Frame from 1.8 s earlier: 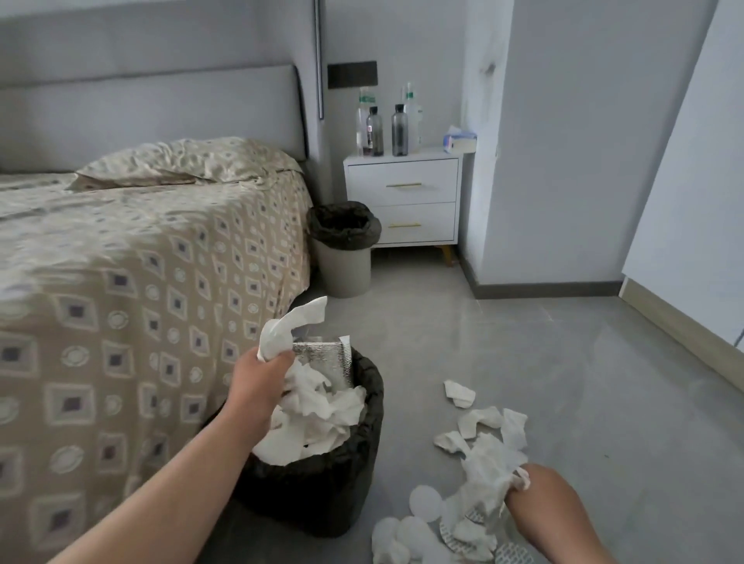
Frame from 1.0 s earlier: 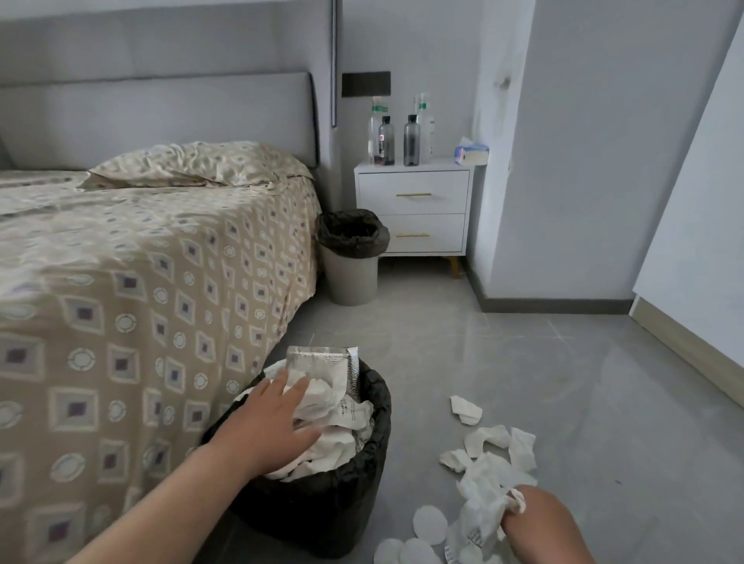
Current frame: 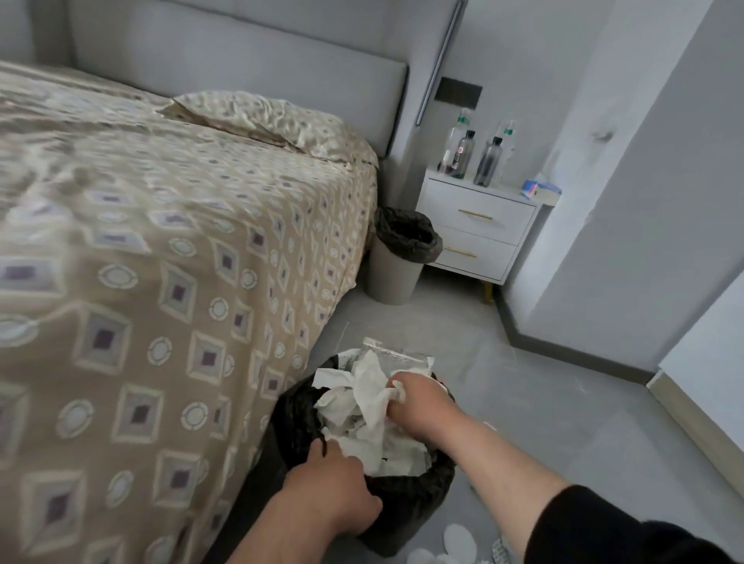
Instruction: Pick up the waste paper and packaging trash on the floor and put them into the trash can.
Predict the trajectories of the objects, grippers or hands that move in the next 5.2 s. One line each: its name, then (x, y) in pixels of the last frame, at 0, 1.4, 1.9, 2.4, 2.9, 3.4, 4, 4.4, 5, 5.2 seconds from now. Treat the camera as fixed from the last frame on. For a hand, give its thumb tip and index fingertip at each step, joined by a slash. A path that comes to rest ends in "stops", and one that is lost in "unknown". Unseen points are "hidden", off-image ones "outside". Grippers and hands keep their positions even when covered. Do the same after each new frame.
small wad of white tissue: outside outside outside outside outside outside (491, 520) (418, 361) (402, 412) (404, 416)
bunch of white paper scraps: (545, 486) (545, 486) (545, 486) (545, 486) (532, 533) (544, 549) (594, 513) (602, 540) (593, 519) (589, 524)
left hand: (374, 493)/(350, 460) (372, 441)/(330, 386) (354, 467)/(307, 421) (372, 461)/(328, 413) outside outside (514, 535)/(520, 529) (436, 384)/(441, 390) (429, 422)/(423, 405) (444, 409)/(443, 374)
right hand: (387, 400)/(389, 408) (461, 450)/(464, 409) (561, 542)/(571, 523) (484, 475)/(499, 439) (491, 552)/(491, 497) (526, 552)/(519, 546) (569, 500)/(570, 504) (575, 518)/(575, 523) (566, 503)/(570, 507) (565, 507)/(567, 511)

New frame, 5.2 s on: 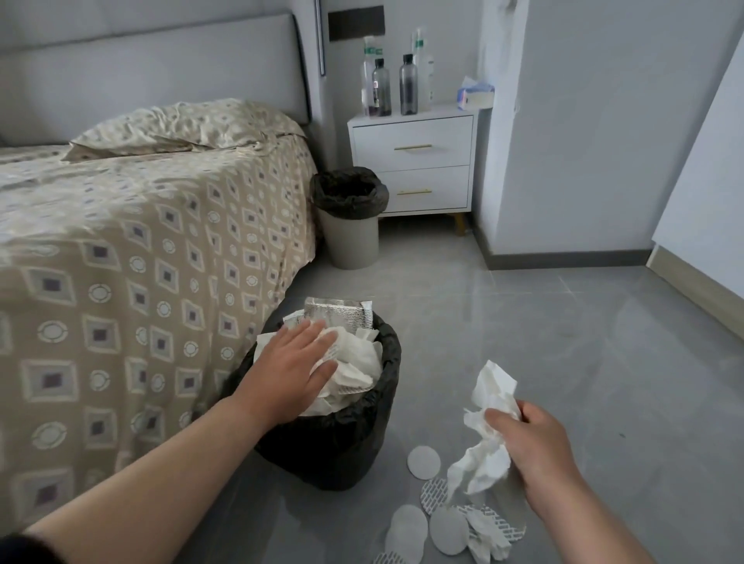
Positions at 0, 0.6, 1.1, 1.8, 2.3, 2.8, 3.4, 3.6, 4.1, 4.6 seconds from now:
trash can covered in a black bag: (328, 402) (328, 402) (328, 402) (317, 409) (304, 419) stops
bunch of white paper scraps: (486, 430) (414, 382) (298, 359) (286, 384) stops
printed round seal with tissue scrap: (388, 559) (388, 559) (388, 559) (388, 559) (388, 559) outside outside (414, 558) (407, 490) (285, 352)
small crumpled white paper scrap: (487, 535) (487, 535) (487, 535) (487, 535) (487, 535) (487, 535) (484, 531) (485, 534) (489, 485) (486, 472)
left hand: (332, 358)/(334, 324) (286, 409)/(247, 373) (284, 407)/(249, 374) (264, 419)/(258, 390) (241, 408)/(212, 396) outside/(437, 542) outside/(427, 563) outside/(422, 542) (394, 481)/(405, 460) (272, 352)/(278, 331)
right hand: (487, 418)/(490, 421) (419, 366)/(419, 365) (311, 352)/(315, 339) (334, 383)/(345, 329) outside/(506, 496) outside/(479, 498) outside/(479, 511) outside/(487, 526) (489, 504)/(491, 494) (477, 492)/(483, 486)

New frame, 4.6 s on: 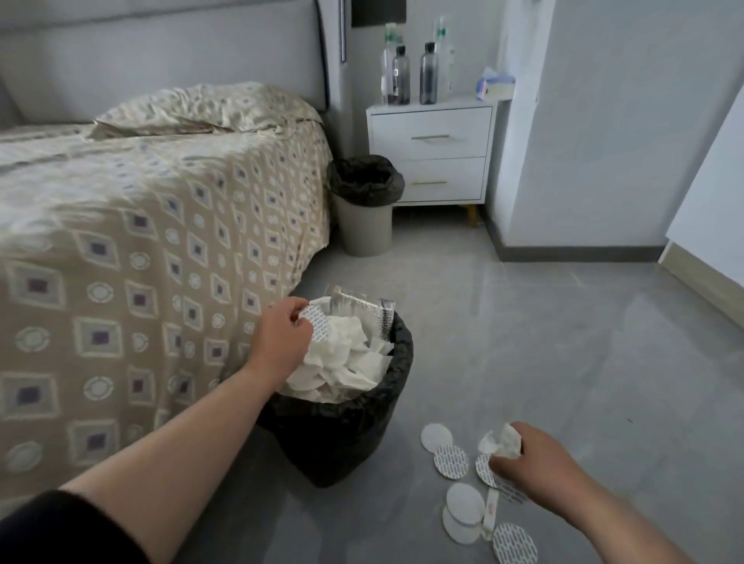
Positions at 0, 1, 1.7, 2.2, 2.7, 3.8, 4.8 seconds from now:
printed round seal with tissue scrap: (313, 324) (329, 329) stops
small crumpled white paper scrap: (502, 443) (506, 446) (374, 349) (373, 363) stops
bunch of printed round seals: (514, 544) (514, 544) (514, 544) (514, 544) (514, 544) (491, 499) (477, 501)
left hand: (301, 323)/(306, 304) (279, 376)/(266, 358) (310, 389)/(264, 369) (311, 391)/(272, 374) (302, 383)/(272, 370) (468, 499)/(457, 473) (468, 532)/(445, 488)
right hand: (493, 460)/(501, 455) (497, 464)/(503, 461) (364, 345)/(370, 322) (394, 329)/(387, 323) (548, 451)/(538, 453) (489, 493)/(479, 465) (486, 506)/(477, 472)

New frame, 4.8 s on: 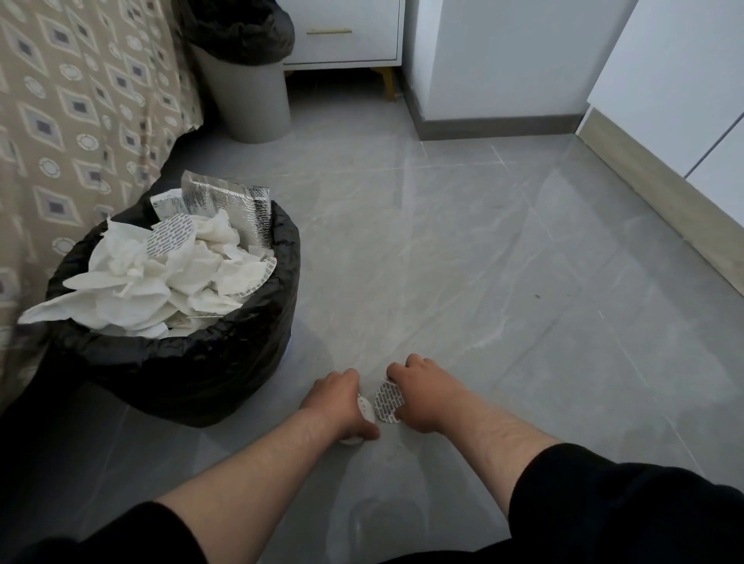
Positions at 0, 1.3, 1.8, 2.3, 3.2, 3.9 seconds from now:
stack of white round seals: (363, 413) (143, 252) (104, 270) stops
bunch of printed round seals: (389, 401) (391, 394) (390, 298) (280, 234) hidden hidden
left hand: (380, 433)/(357, 395) (148, 237)/(122, 226) (147, 329)/(64, 289) (152, 322)/(59, 279) (159, 325)/(64, 276) outside
right hand: (399, 404)/(391, 373) (401, 397)/(387, 381) (366, 320)/(359, 294) (189, 221)/(216, 231) (199, 296)/(228, 295) outside/(61, 141)

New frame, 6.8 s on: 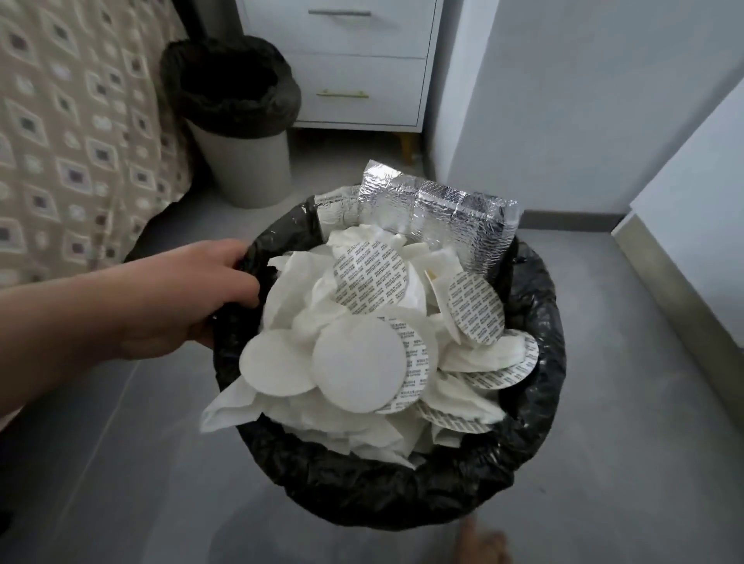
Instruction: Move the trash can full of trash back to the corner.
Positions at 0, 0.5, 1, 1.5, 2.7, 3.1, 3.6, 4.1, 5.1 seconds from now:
trash can covered in a black bag: (389, 363) (288, 295) (270, 263) hidden hidden hidden hidden hidden hidden
left hand: (258, 308)/(286, 292) (183, 272)/(192, 255) (138, 263)/(163, 247) unknown

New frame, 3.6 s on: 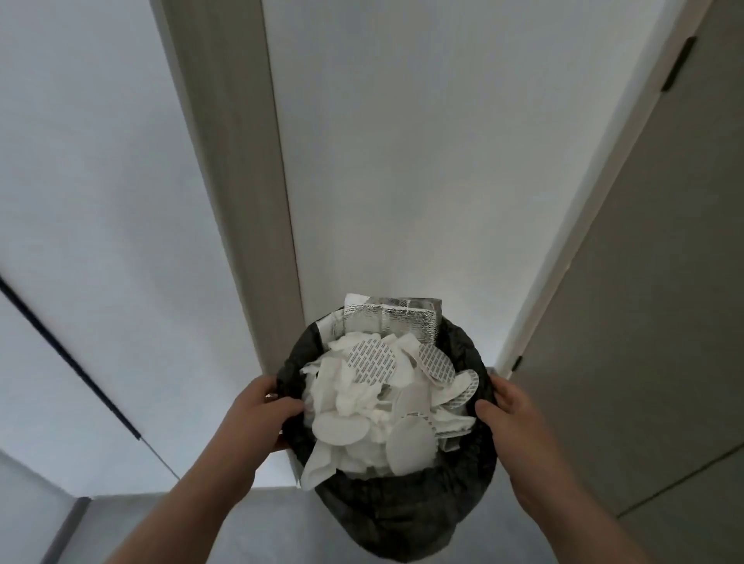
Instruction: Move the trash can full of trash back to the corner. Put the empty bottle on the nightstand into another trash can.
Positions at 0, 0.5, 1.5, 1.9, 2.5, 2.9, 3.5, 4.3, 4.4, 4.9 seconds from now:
trash can covered in a black bag: (388, 424) (392, 304) (374, 367) (354, 381) (347, 382) (351, 366) (351, 366) hidden hidden hidden
left hand: (295, 407)/(301, 395) (338, 304)/(342, 289) (342, 376)/(346, 372) (327, 393)/(326, 389) (321, 392)/(324, 387) (326, 368)/(329, 368) (333, 276)/(341, 274) outside/(179, 536) outside outside
right hand: (473, 405)/(463, 382) (456, 310)/(449, 291) (406, 368)/(403, 366) (380, 383)/(377, 381) (368, 382)/(367, 382) (377, 365)/(381, 363) (396, 264)/(393, 259) (291, 333)/(278, 341) (255, 349)/(242, 358) outside

